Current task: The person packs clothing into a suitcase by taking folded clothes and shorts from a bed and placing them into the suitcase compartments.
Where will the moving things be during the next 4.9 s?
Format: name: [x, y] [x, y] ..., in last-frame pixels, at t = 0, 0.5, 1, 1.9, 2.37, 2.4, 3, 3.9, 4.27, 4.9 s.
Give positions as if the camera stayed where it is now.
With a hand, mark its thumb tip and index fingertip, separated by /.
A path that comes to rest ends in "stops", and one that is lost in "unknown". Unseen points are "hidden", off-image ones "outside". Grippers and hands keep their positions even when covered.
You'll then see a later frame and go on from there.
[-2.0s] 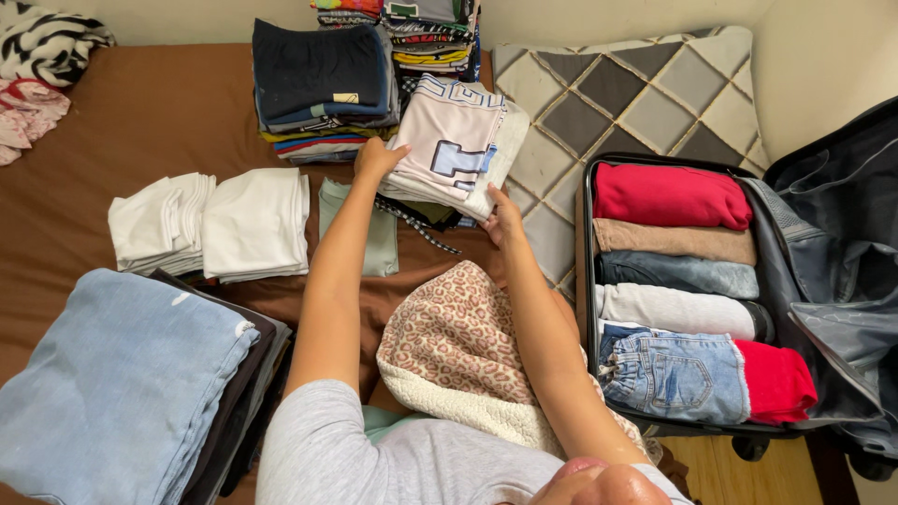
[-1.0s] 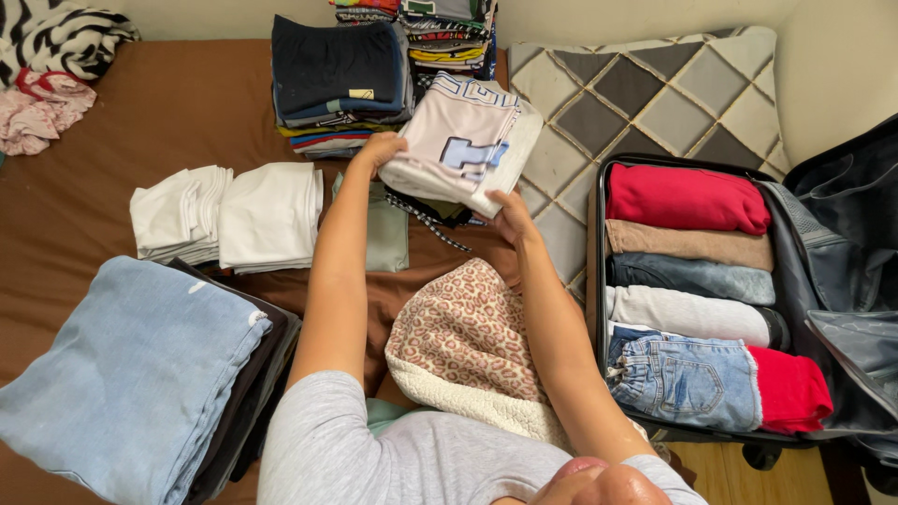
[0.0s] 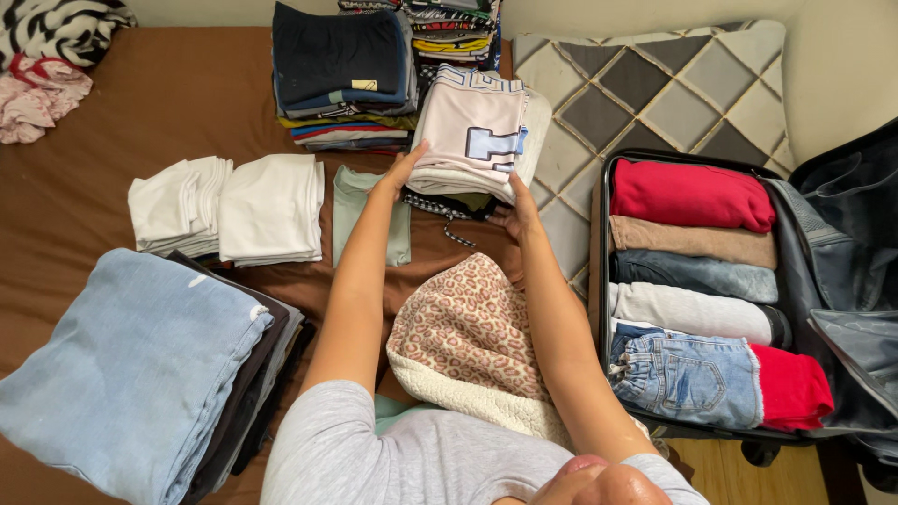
stack of folded pale shirts with blue letter print: [478, 136] [482, 133] [483, 132] [485, 138] [484, 134] [484, 134] [481, 137] [479, 142] [475, 146] [526, 166]
folded light green shirt: [359, 213] [359, 213] [359, 213] [359, 213] [359, 213] [359, 213] [359, 213] [359, 213] [359, 213] [368, 239]
left hand: [426, 141]/[405, 150] [445, 143]/[420, 156] [437, 124]/[437, 144] [442, 159]/[453, 163] [440, 153]/[413, 143] [439, 154]/[410, 143] [433, 167]/[418, 137] [428, 173]/[404, 176] [408, 194]/[393, 190] [370, 228]/[377, 221]
right hand: [513, 167]/[506, 176] [516, 166]/[499, 172] [520, 171]/[503, 168] [535, 168]/[521, 167] [537, 164]/[535, 163] [537, 164]/[536, 163] [531, 181]/[532, 171] [543, 167]/[531, 166] [540, 175]/[530, 176] [538, 184]/[528, 187]

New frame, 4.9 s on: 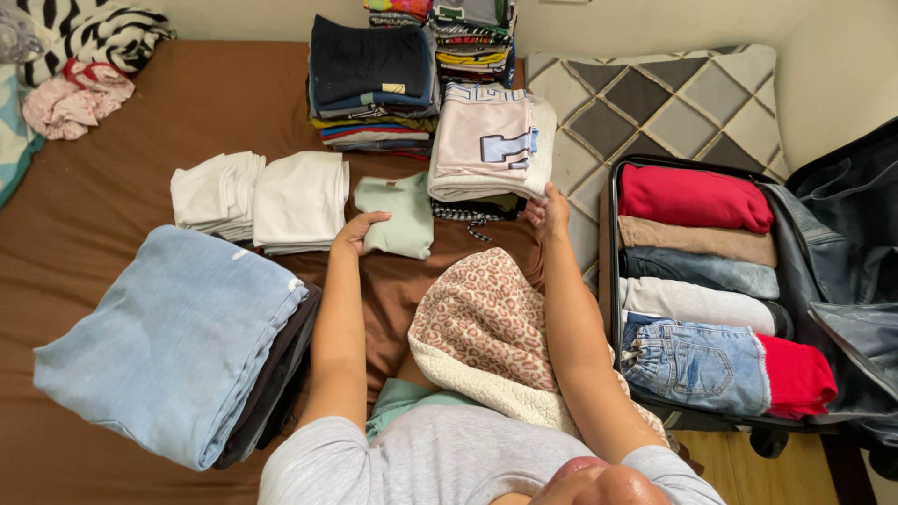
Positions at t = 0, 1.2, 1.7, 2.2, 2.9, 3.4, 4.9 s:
folded light green shirt: [396, 215] [489, 138] stops
left hand: [392, 212]/[398, 209] [459, 164]/[450, 130] [544, 178]/[538, 141] [541, 170]/[542, 148] [577, 264]/[577, 246] [575, 272]/[576, 259] [637, 296]/[640, 281]
right hand: [550, 178]/[541, 182] [553, 190]/[543, 189] [563, 192]/[556, 190] [612, 198]/[620, 191] [719, 189]/[699, 198] [690, 205]/[676, 208] [693, 377]/[762, 384]

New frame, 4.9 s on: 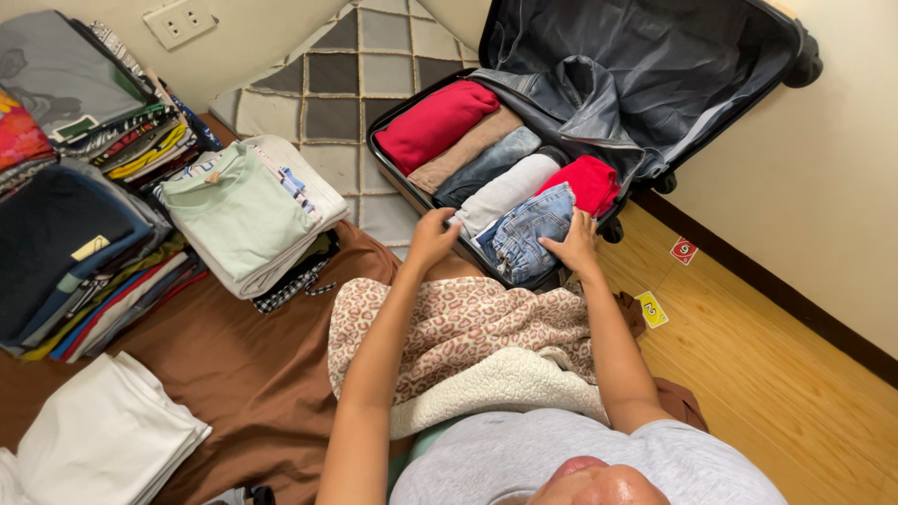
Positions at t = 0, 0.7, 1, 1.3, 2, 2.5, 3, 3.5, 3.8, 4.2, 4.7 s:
folded denim shorts: [530, 233] [548, 220] [502, 194] [470, 192] [426, 233] [222, 384] [187, 458] [187, 458] [187, 458] [187, 458] [265, 468]
folded red shorts: [584, 184] [584, 184] [575, 185] [571, 183] [575, 179] [574, 184] [370, 210] [276, 331] [243, 385] [256, 398] [253, 396]
left hand: [460, 224]/[452, 211] [512, 244]/[501, 219] [470, 218]/[457, 202] [450, 214]/[437, 204] [401, 267]/[388, 234] [248, 419]/[226, 403] [278, 332]/[255, 319] [236, 350]/[242, 322] [235, 400]/[220, 380] [246, 412]/[236, 416] [233, 419]/[247, 405]
right hand: [540, 240]/[575, 205] [589, 211]/[602, 204] [582, 179]/[581, 183] [567, 180]/[575, 189] [599, 163]/[587, 173] [590, 164]/[573, 156] [409, 187]/[387, 190] [290, 300]/[274, 285] [258, 353]/[255, 333] [265, 379]/[275, 350] [254, 376]/[267, 356]

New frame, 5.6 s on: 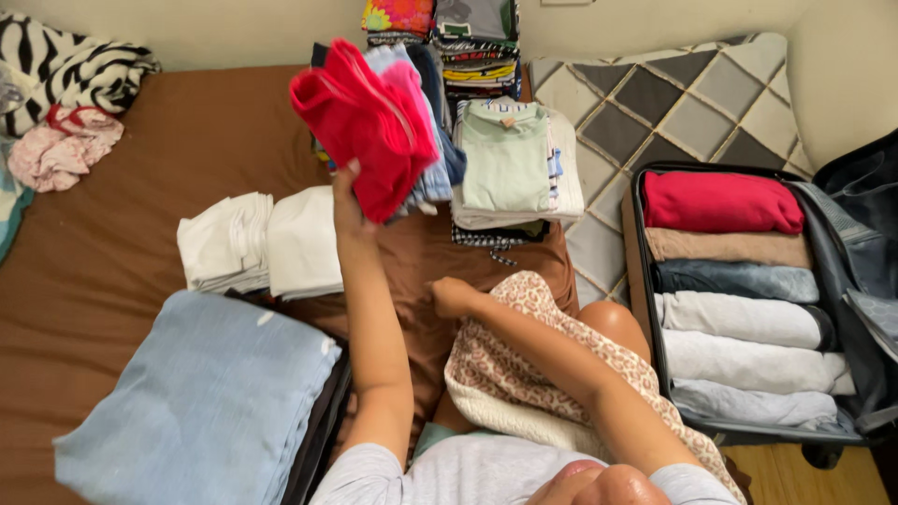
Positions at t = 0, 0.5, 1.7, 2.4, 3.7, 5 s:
folded denim shorts: [425, 133] [404, 31] [394, 21] stops
folded red shorts: [365, 123] outside outside stops
gray T-shirt with blue lettering: [755, 407] [755, 407] [755, 407] [755, 407] [755, 407] [778, 415]
left hand: [355, 165]/[362, 140] outside outside outside [687, 376]/[697, 364] [694, 385]/[710, 376]
right hand: [434, 304]/[431, 301] [419, 325]/[425, 332] [418, 315]/[419, 325] [448, 317]/[448, 323] [728, 365]/[755, 361] [708, 411]/[715, 392]

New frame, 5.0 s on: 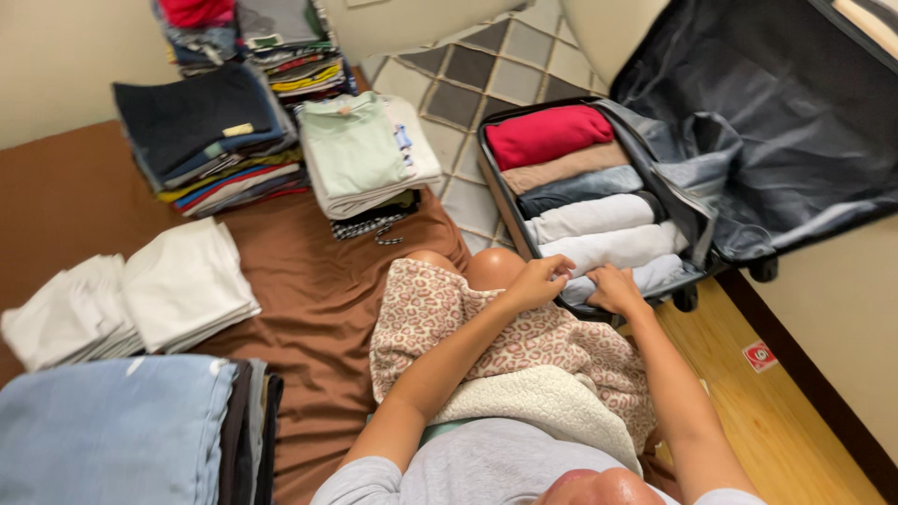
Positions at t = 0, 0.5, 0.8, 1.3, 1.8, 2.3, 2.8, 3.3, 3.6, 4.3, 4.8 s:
gray T-shirt with blue lettering: [634, 279] [612, 253] [571, 234] [500, 281] [490, 317] [505, 306] [491, 306] [462, 317] [463, 310] [449, 317] [457, 318]
left hand: [564, 277]/[572, 266] [500, 280]/[506, 268] [535, 288]/[512, 245] [500, 287]/[480, 245] [483, 304]/[480, 287] [487, 321]/[477, 271] [462, 322]/[453, 268] [420, 335]/[409, 282] [408, 327]/[400, 274] [387, 342]/[380, 296] [385, 341]/[378, 301]
right hand: [589, 299]/[589, 282] [627, 265]/[626, 243] [598, 233]/[592, 206] [484, 205]/[478, 195] [480, 275]/[504, 232] [529, 305]/[537, 251] [519, 297]/[526, 244] [499, 287]/[491, 276] [521, 291]/[535, 251] [496, 304]/[518, 276] [543, 274]/[533, 262]

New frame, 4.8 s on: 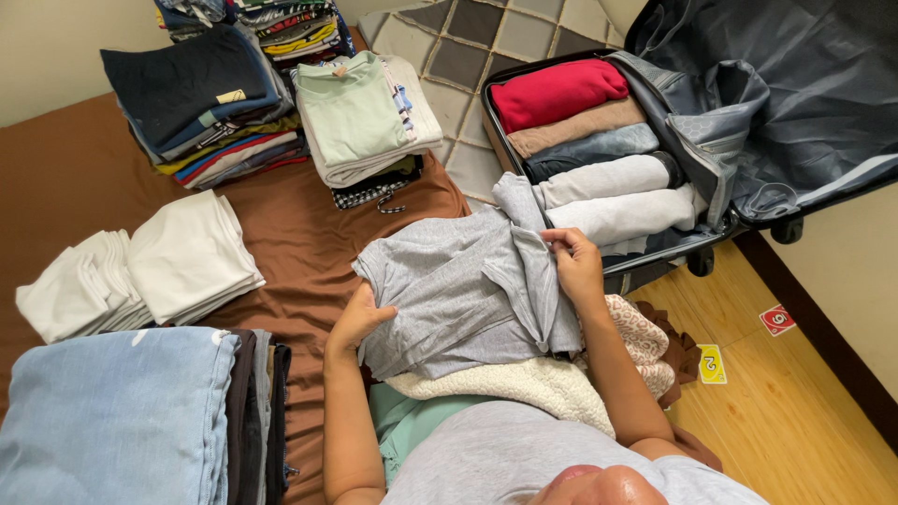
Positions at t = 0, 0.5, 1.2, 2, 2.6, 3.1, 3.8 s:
left hand: [394, 310]/[388, 270] [397, 310]/[391, 266] [369, 323]/[362, 276] [372, 300]/[335, 264] [526, 281]/[531, 251] [443, 253]/[431, 229] [384, 219]/[373, 230]
right hand: [554, 243]/[543, 232] [517, 279]/[509, 260] [569, 252]/[573, 225] [570, 276]/[561, 241] [583, 277]/[569, 238] [584, 275]/[571, 236] [570, 230]/[566, 199]

